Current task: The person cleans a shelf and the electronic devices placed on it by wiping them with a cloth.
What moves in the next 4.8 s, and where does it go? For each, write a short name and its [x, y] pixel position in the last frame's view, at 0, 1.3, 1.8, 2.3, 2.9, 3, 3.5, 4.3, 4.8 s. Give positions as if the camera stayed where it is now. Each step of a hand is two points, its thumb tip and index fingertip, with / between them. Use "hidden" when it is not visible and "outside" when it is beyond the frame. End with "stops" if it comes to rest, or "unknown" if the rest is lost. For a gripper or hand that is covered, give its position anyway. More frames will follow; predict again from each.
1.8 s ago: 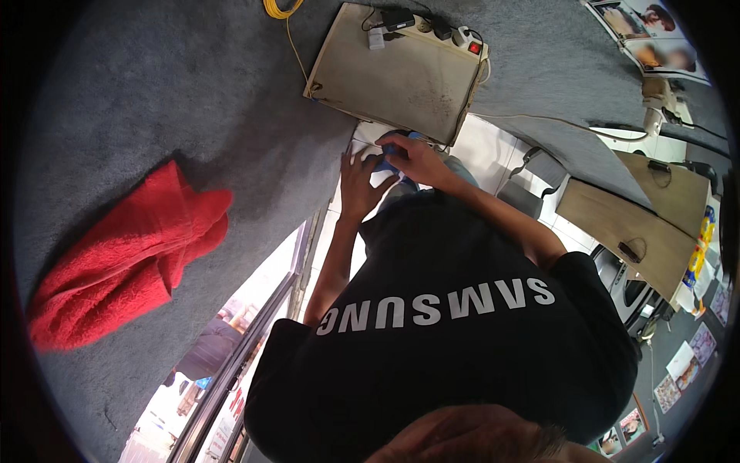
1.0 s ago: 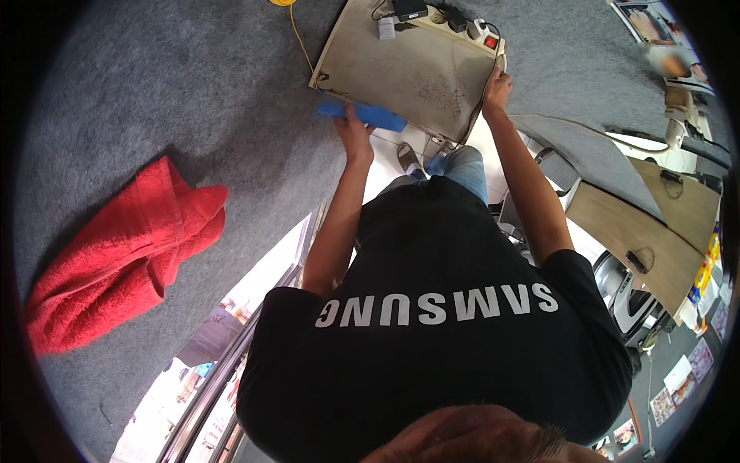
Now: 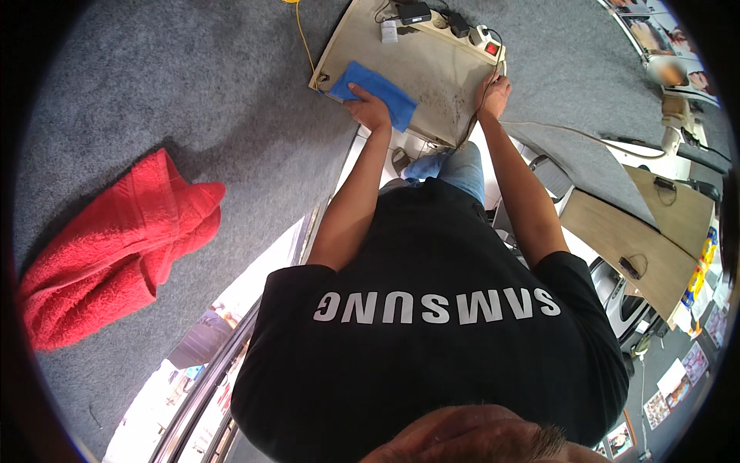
blue cleaning cloth: [376, 94] [356, 120] [386, 119] [376, 135] [375, 89] [397, 98] [428, 84] [416, 148] [357, 114]
left hand: [354, 83]/[352, 98] [322, 107]/[338, 108] [360, 112]/[380, 102] [350, 125]/[358, 128] [409, 110]/[401, 84] [427, 127]/[424, 98] [458, 85]/[450, 70] [430, 163]/[433, 147] [334, 111]/[351, 96]

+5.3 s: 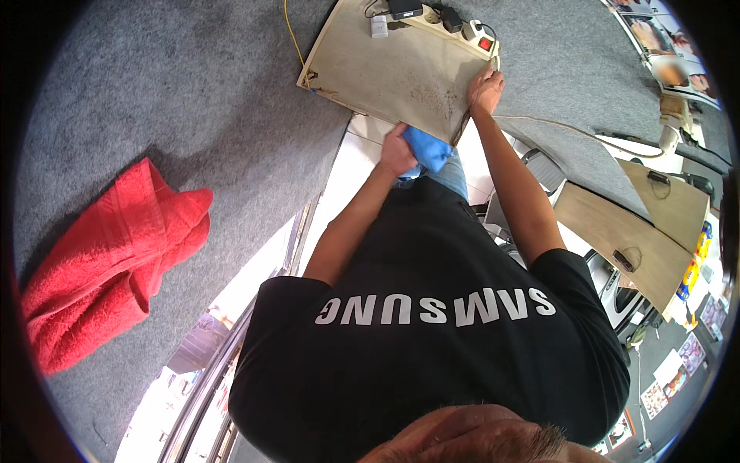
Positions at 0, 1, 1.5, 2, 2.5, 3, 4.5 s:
blue cleaning cloth: [424, 149] [422, 139] [423, 143] [425, 147] [426, 150] [330, 108] [405, 103]
left hand: [404, 119]/[424, 114] [391, 104]/[416, 98] [333, 72]/[352, 59] [406, 86]/[425, 82] [406, 120]/[428, 119] [303, 106]/[321, 91] [415, 136]/[426, 108]

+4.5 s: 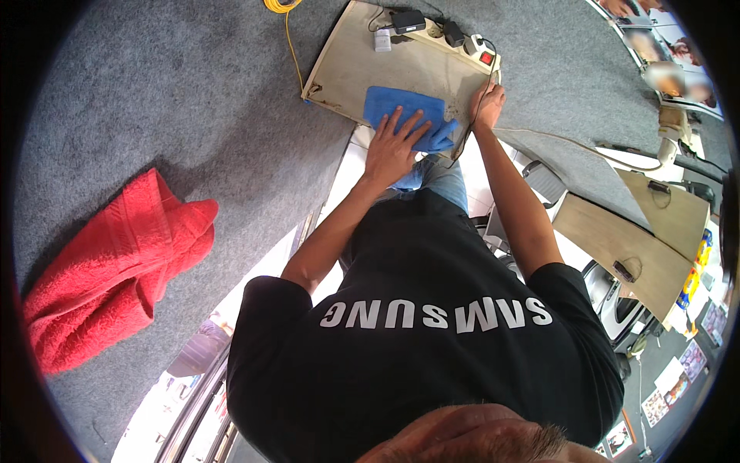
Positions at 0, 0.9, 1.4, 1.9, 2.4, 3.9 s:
blue cleaning cloth: [408, 117] [353, 19] [358, 30] [340, 66] [342, 48] [414, 142]
left hand: [418, 150]/[428, 122] [367, 37]/[354, 18] [363, 54]/[358, 36] [351, 90]/[342, 74] [345, 78]/[338, 62] [404, 137]/[402, 132]

